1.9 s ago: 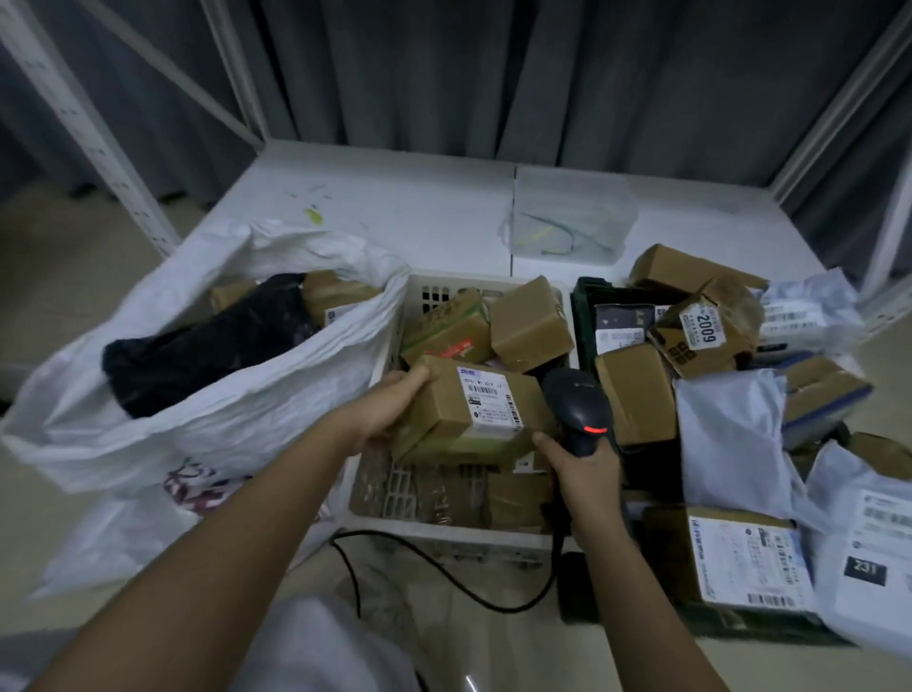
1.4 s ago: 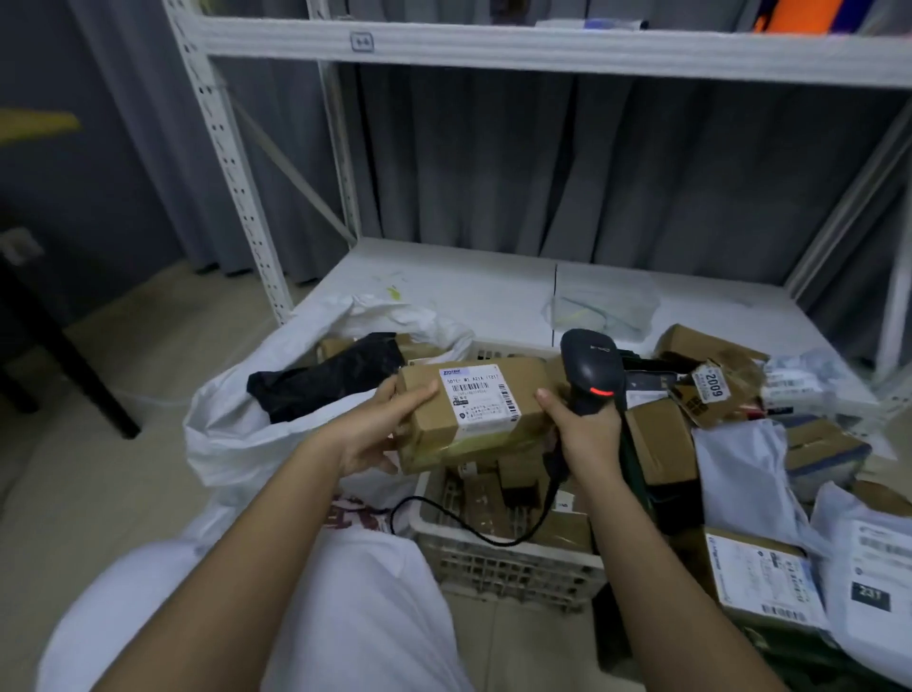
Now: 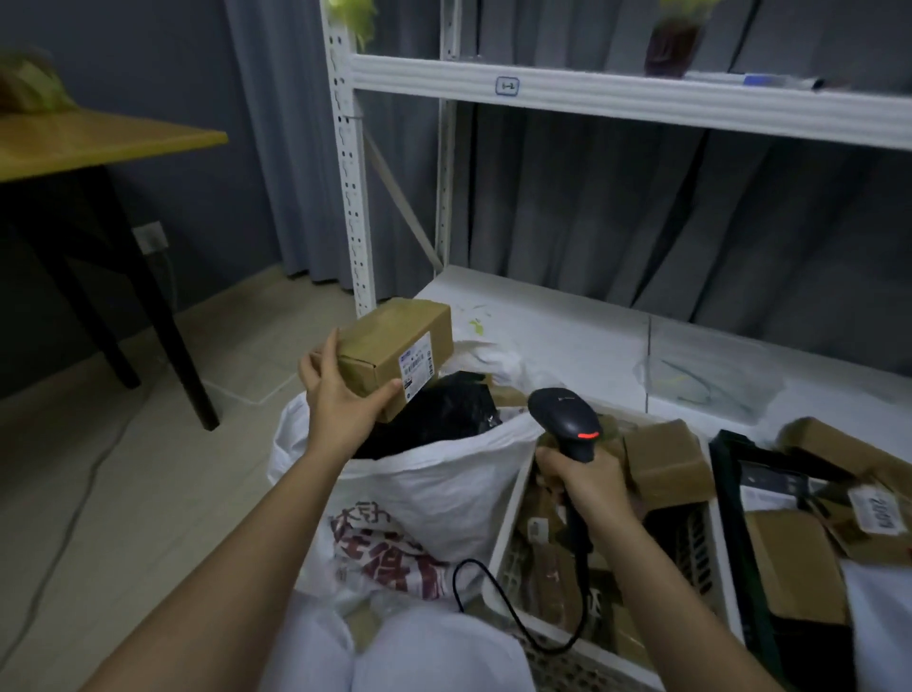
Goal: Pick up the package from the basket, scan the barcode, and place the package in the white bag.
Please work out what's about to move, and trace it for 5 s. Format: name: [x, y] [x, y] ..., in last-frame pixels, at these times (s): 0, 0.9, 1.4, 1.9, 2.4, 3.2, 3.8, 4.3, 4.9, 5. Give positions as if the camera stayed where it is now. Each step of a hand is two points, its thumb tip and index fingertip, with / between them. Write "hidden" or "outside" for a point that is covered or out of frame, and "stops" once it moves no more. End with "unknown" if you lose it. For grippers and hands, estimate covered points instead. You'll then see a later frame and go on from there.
black barcode scanner: [566, 421] [521, 406] [508, 409] [527, 304] [510, 287] [569, 310] [744, 464] outside outside outside
large white woven bag: [413, 478] [408, 450] [414, 459] [404, 390] [395, 373] [398, 367] [375, 362] [407, 380] stops
yellow-taped cardboard box: [395, 352] [430, 396] [387, 381] [387, 381] [387, 381] [387, 381] [387, 381] hidden hidden hidden
printed cardboard box with 2009 sticker: [866, 517] [866, 517] [866, 517] [866, 517] [866, 517] [866, 517] [866, 517] [866, 517] [908, 495] [900, 488]
left hand: [400, 380]/[337, 326] [431, 449]/[397, 405] [349, 406]/[311, 406] [336, 264]/[346, 269] [319, 241]/[329, 245] [272, 231]/[270, 229] [522, 430]/[521, 392] [760, 575]/[740, 538] outside/[873, 450] outside/[860, 462]
right hand: [539, 452]/[551, 461] [491, 424]/[505, 418] [481, 432]/[496, 422] [493, 332]/[501, 316] [477, 314]/[487, 303] [528, 351]/[542, 340] [694, 507]/[712, 516] outside outside outside

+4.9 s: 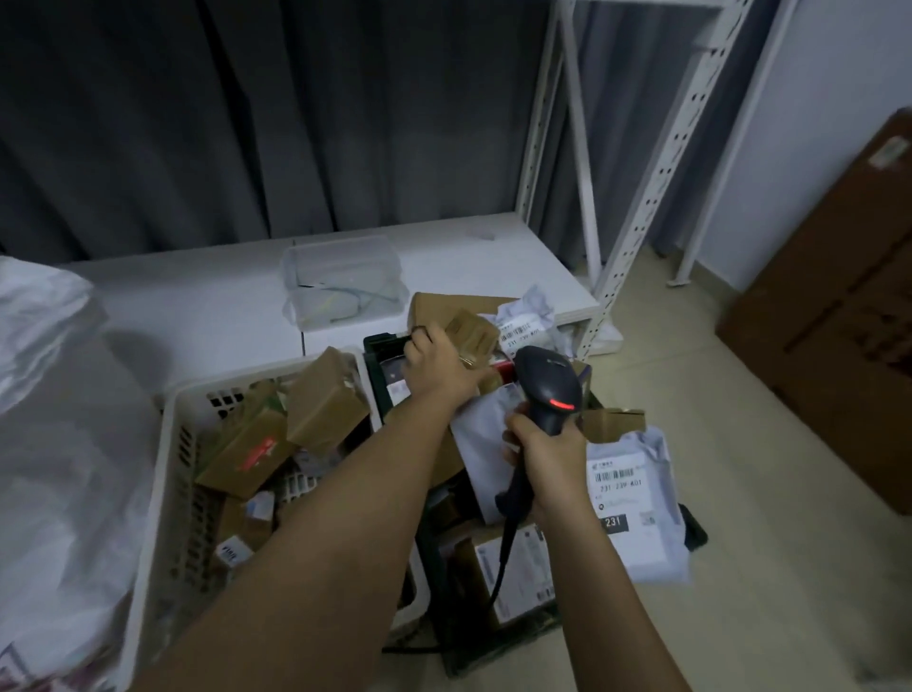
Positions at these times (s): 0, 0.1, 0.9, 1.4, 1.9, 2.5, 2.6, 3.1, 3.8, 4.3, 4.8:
black barcode scanner: [549, 385] [547, 392] [335, 405] [46, 411] outside outside outside outside outside outside [302, 448]
printed cardboard box with 2009 sticker: [467, 342] [461, 340] [187, 448] outside outside outside outside outside outside outside hidden
left hand: [495, 365]/[432, 319] [483, 357]/[429, 333] [182, 561]/[133, 479] outside outside outside outside outside outside outside [60, 498]/[78, 477]
right hand: [510, 417]/[517, 410] [510, 423]/[515, 420] [234, 392]/[300, 396] outside outside outside outside outside outside outside [277, 512]/[297, 468]

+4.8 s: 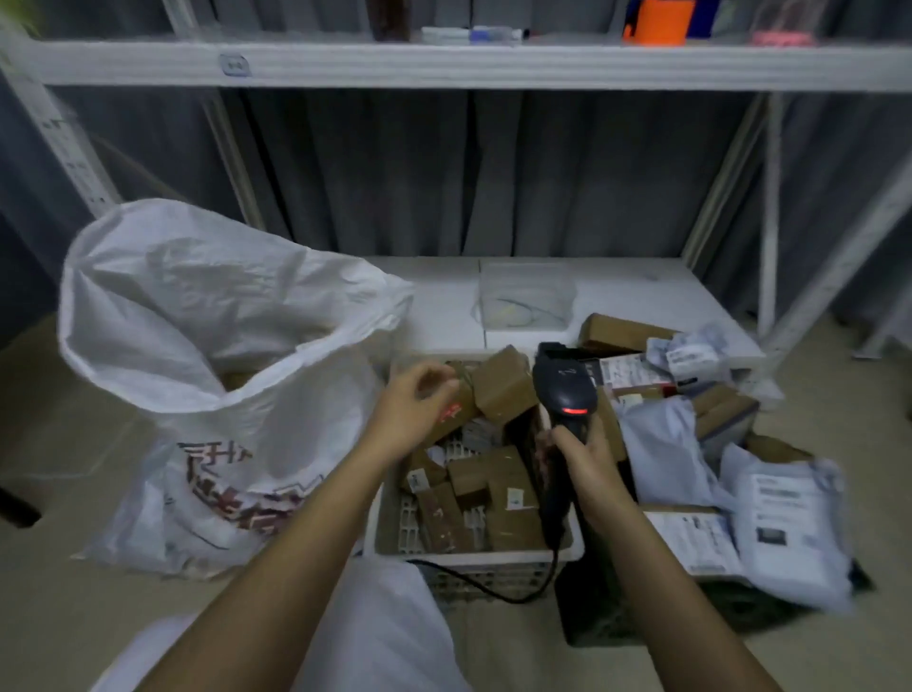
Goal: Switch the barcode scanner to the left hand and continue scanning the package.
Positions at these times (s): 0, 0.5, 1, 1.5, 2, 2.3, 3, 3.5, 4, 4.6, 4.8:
black barcode scanner: [566, 394] [603, 480] [561, 451] [516, 398] [466, 366] [449, 371] [446, 290] [472, 303] [466, 303] [190, 296] [274, 310]
cardboard box with large white label: [687, 542] [696, 551] [663, 496] [614, 428] [586, 441] [558, 413] [553, 310] [550, 305] [546, 300] [302, 330] [302, 330]
left hand: [455, 380]/[455, 374] [614, 518]/[590, 479] [577, 479]/[557, 446] [542, 424]/[515, 407] [487, 393]/[484, 381] [474, 402]/[475, 389] [460, 324]/[446, 296] [486, 325]/[467, 293] [478, 323]/[460, 293] [223, 320]/[193, 294] [295, 335]/[276, 313]
right hand: [545, 430]/[557, 407] [655, 550]/[645, 501] [636, 515]/[685, 452] [612, 440]/[628, 385] [605, 424]/[608, 386] [607, 361]/[593, 370] [568, 294]/[603, 257] [565, 288]/[599, 255] [557, 283]/[593, 247] [319, 296]/[344, 260] [417, 342]/[419, 318]

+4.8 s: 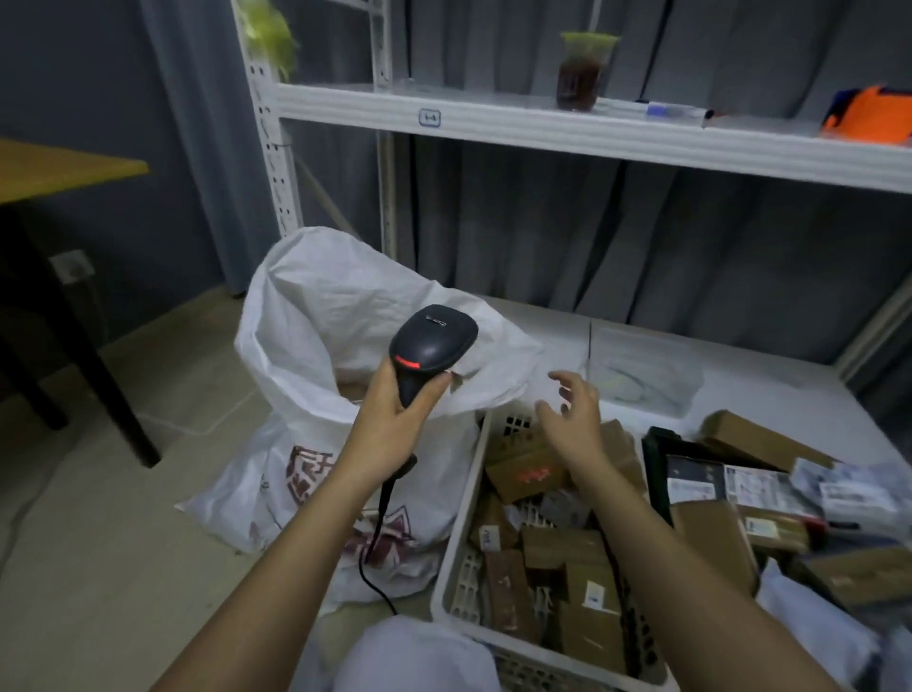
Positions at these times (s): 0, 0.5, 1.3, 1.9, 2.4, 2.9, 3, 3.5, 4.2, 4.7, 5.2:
black barcode scanner: [432, 345] [570, 391] [586, 448] [617, 474] [667, 453] [681, 459] [682, 455] [656, 437] [472, 381] [552, 450] [549, 466]
flat cardboard box marked 1-2: [618, 454] [604, 451] [656, 511] [704, 546] [740, 473] [736, 456] [735, 455] [712, 436] [400, 406] stops
left hand: [445, 374]/[432, 348] [578, 414]/[569, 387] [599, 467]/[586, 437] [641, 508]/[615, 469] [682, 489]/[663, 452] [701, 489]/[671, 465] [701, 487]/[670, 461] [669, 473]/[649, 434] [481, 408]/[475, 380] [557, 470]/[551, 440] [555, 490]/[549, 461]
right hand: [540, 400]/[546, 375] [579, 475]/[634, 446] [708, 526]/[708, 530] [797, 596]/[802, 578] [806, 530]/[806, 517] [804, 515]/[803, 500] [805, 514]/[804, 499] [780, 497]/[793, 481] [553, 431]/[553, 406] [573, 569]/[583, 569] [554, 574]/[600, 562]

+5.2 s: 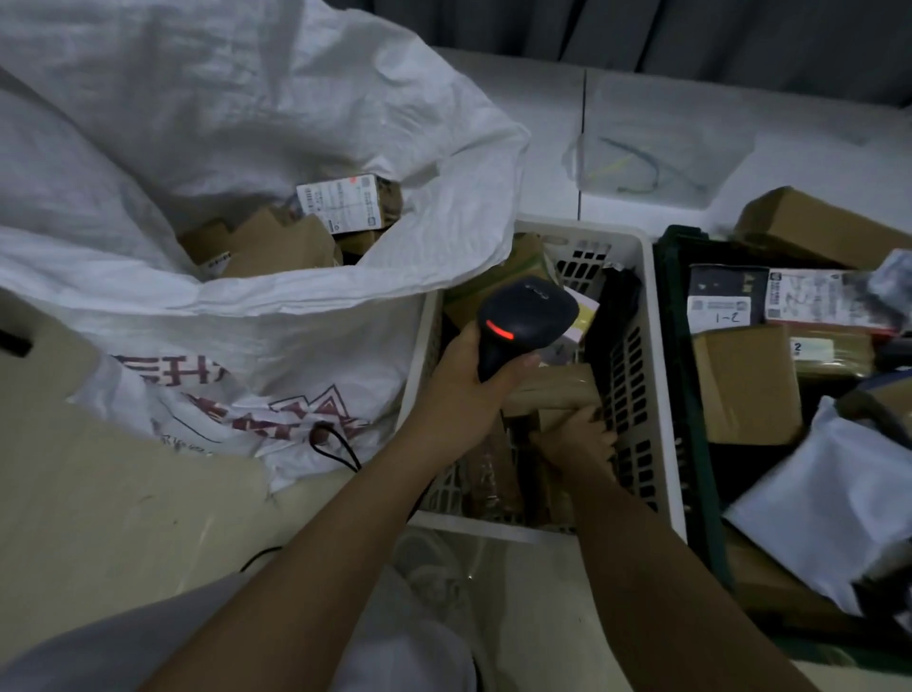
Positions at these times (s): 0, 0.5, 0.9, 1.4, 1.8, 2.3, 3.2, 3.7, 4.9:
black barcode scanner: [524, 318] [527, 314] [554, 341] [574, 337] [560, 329] [598, 361] [579, 351] [340, 294] [557, 367]
small cardboard box with blue-striped label: [563, 428] [610, 379] [634, 425] [646, 387] [627, 377] [662, 337] [656, 312] [332, 223] [332, 223]
cardboard box marked 3-3: [553, 497] [553, 497] [553, 497] [553, 497] [553, 497] [553, 497] [553, 497] [553, 497] [628, 442]
left hand: [535, 355]/[525, 311] [540, 349]/[522, 299] [575, 380]/[558, 340] [600, 390]/[573, 341] [583, 380]/[564, 325] [608, 414]/[593, 345] [590, 402]/[576, 334] [386, 338]/[328, 275] [568, 406]/[556, 355]
right hand: [534, 429]/[591, 405] [681, 396]/[687, 371] [699, 484]/[728, 409] [679, 453]/[705, 414] [654, 441]/[707, 389] [646, 410]/[695, 359] [647, 385]/[709, 316] [481, 169]/[485, 139] [690, 406]/[656, 411]

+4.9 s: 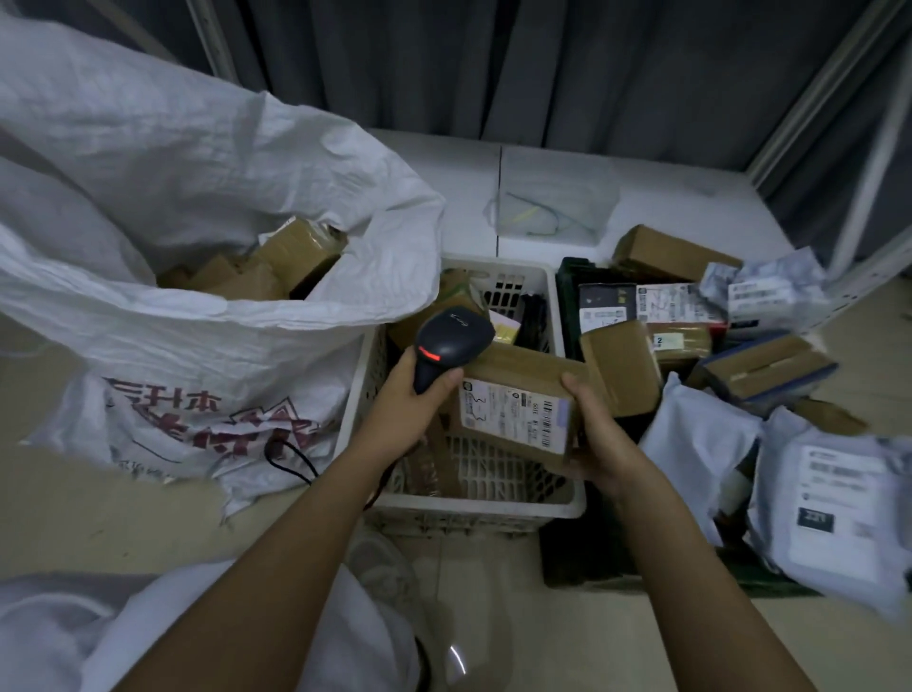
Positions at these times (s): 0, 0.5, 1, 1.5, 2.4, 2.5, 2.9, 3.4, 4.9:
black barcode scanner: [452, 341] [447, 339] [434, 321] [471, 341] [449, 328] [403, 298] [245, 279] [394, 329] [486, 342]
cardboard box marked 3-3: [520, 407] [554, 402] [541, 343] [547, 354] [551, 334] [539, 297] [238, 172] [188, 231] [188, 231]
taped cardboard box with barcode label: [475, 402] [475, 402] [475, 402] [475, 402] [475, 402] [475, 402] [475, 402] [460, 393] [541, 368]
left hand: [460, 368]/[452, 334] [457, 365]/[447, 337] [446, 350]/[438, 324] [475, 376]/[469, 332] [457, 360]/[445, 314] [419, 333]/[400, 289] [282, 314]/[238, 270] [402, 365]/[390, 322] [494, 377]/[488, 338]
right hand: [561, 372]/[548, 388] [573, 409]/[606, 372] [571, 373]/[627, 316] [572, 361]/[608, 301] [574, 340]/[614, 272] [564, 312]/[616, 237] [318, 199]/[359, 144] [467, 402]/[468, 392] [562, 405]/[569, 373]

